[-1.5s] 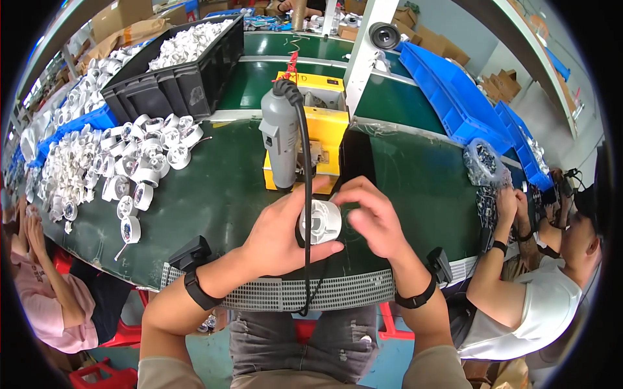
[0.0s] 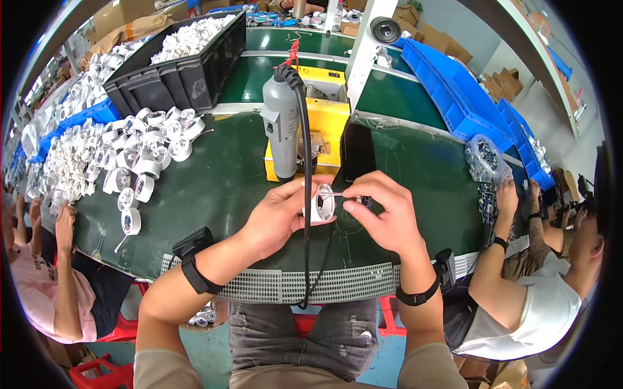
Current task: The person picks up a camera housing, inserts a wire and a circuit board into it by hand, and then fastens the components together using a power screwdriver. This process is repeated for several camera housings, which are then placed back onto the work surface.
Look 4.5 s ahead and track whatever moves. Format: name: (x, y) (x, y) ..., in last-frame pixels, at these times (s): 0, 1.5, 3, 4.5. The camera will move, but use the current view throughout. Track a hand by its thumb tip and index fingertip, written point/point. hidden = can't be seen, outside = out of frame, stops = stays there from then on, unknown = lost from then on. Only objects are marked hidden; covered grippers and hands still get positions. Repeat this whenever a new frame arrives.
gray power screwdriver: (281, 124) (291, 118) (368, 121) (274, 118)
white round camera housing: (320, 203) (315, 222) (313, 199) (201, 145)
white round camera housing: hidden hidden (399, 153) (425, 140)
left hand: (311, 183)/(331, 182) (319, 202)/(329, 194) (307, 192)/(316, 187) (280, 188)/(267, 204)
right hand: (347, 207)/(348, 195) (278, 161)/(301, 113) (362, 135)/(347, 113) (411, 140)/(431, 126)

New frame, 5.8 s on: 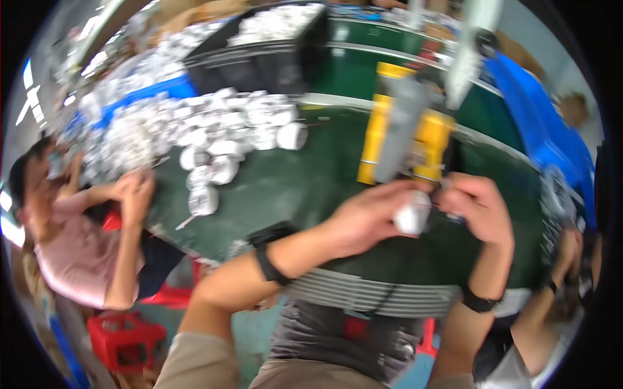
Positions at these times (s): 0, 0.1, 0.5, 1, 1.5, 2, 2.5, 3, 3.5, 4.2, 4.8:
gray power screwdriver: (401, 124) (401, 124) (401, 124) (401, 124) (401, 124) (401, 124) (401, 124) (401, 124) (502, 122) (484, 110) (476, 137)
white round camera housing: (413, 213) (409, 212) (417, 211) (420, 208) (413, 197) (413, 197) (410, 200) (413, 209) (403, 217) (402, 213) (399, 208)
left hand: (409, 197)/(428, 188) (401, 185)/(425, 188) (401, 185)/(425, 186) (406, 203)/(422, 182) (393, 187)/(407, 172) (401, 195)/(413, 160) (395, 193)/(414, 158) (416, 209)/(422, 186) (407, 214)/(412, 205) (402, 207)/(408, 202) (399, 201)/(405, 195)
right hand: (447, 200)/(448, 213) (438, 210)/(444, 218) (428, 210)/(435, 215) (426, 214)/(430, 210) (450, 191)/(453, 174) (434, 198)/(435, 186) (414, 198)/(424, 184) (424, 173)/(433, 151) (448, 129)/(476, 99) (445, 112)/(460, 99) (436, 147)/(447, 125)

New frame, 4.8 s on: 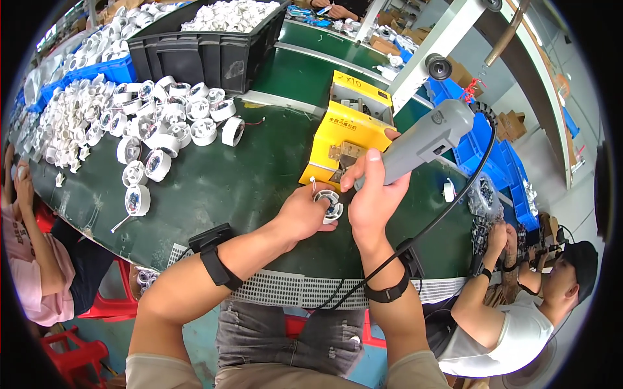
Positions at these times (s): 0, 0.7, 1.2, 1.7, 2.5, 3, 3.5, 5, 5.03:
gray power screwdriver: (421, 144) (404, 141) (401, 143) (363, 139) stops
white round camera housing: (328, 206) (327, 205) (329, 204) (200, 93) hidden hidden hidden hidden hidden
white round camera housing: (449, 192) (449, 192) (449, 192) (444, 184) (348, 209) (350, 214) (341, 217) (347, 210) (346, 210)
left hand: (329, 200)/(333, 194) (328, 200)/(332, 194) (332, 199)/(336, 197) (230, 116)/(211, 91) (357, 222)/(356, 206) (353, 211)/(359, 207) (331, 177)/(352, 207) (339, 194)/(353, 179) (339, 195)/(353, 180)
right hand: (375, 150)/(385, 131) (364, 150)/(373, 133) (357, 159)/(364, 139) (432, 176)/(451, 174) (346, 227)/(354, 178) (374, 200)/(370, 206) (349, 233)/(359, 235) (357, 214)/(353, 203) (356, 213)/(353, 201)

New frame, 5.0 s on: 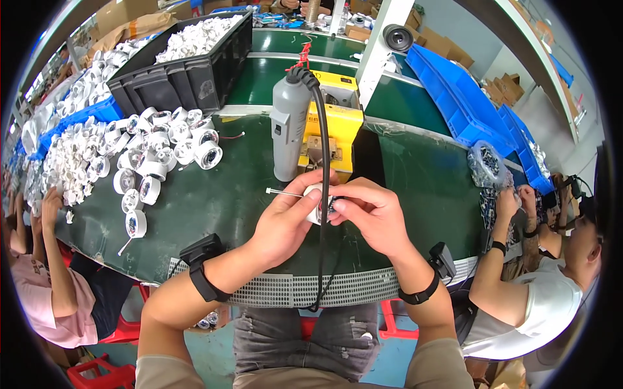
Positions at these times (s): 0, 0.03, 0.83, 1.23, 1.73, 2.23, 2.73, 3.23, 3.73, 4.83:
gray power screwdriver: (289, 126) (289, 126) (289, 126) (325, 119) (391, 98) (390, 116) (375, 136) (357, 130) (296, 122) (296, 122)
white round camera housing: (319, 204) (318, 205) (326, 202) (322, 216) (320, 205) (317, 202) (316, 204) (244, 165) (164, 123) (184, 168)
white round camera housing: hidden hidden hidden hidden (401, 161) (401, 161) (401, 161) (401, 161) (447, 149) (339, 198)
left hand: (312, 189)/(328, 172) (313, 191)/(329, 173) (330, 202)/(335, 174) (325, 208)/(333, 201) (319, 202)/(324, 194) (316, 197)/(324, 193) (316, 197)/(324, 193) unknown
right hand: (336, 207)/(331, 197) (335, 206)/(330, 194) (342, 193)/(340, 178) (293, 159)/(315, 118) (357, 97)/(364, 82) (355, 122)/(360, 106) (343, 147)/(348, 126) (327, 150)/(329, 131) (435, 140)/(457, 138) (364, 165)/(368, 155)

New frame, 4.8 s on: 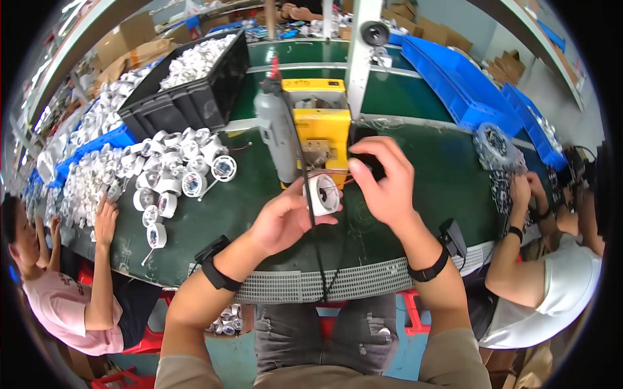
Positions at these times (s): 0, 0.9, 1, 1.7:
left hand: (306, 195)/(331, 174) (305, 186)/(322, 166) (305, 185)/(322, 165) (303, 195)/(316, 168)
right hand: (354, 163)/(358, 153) (341, 187)/(342, 190) (341, 185)/(341, 189) (350, 203)/(355, 173)

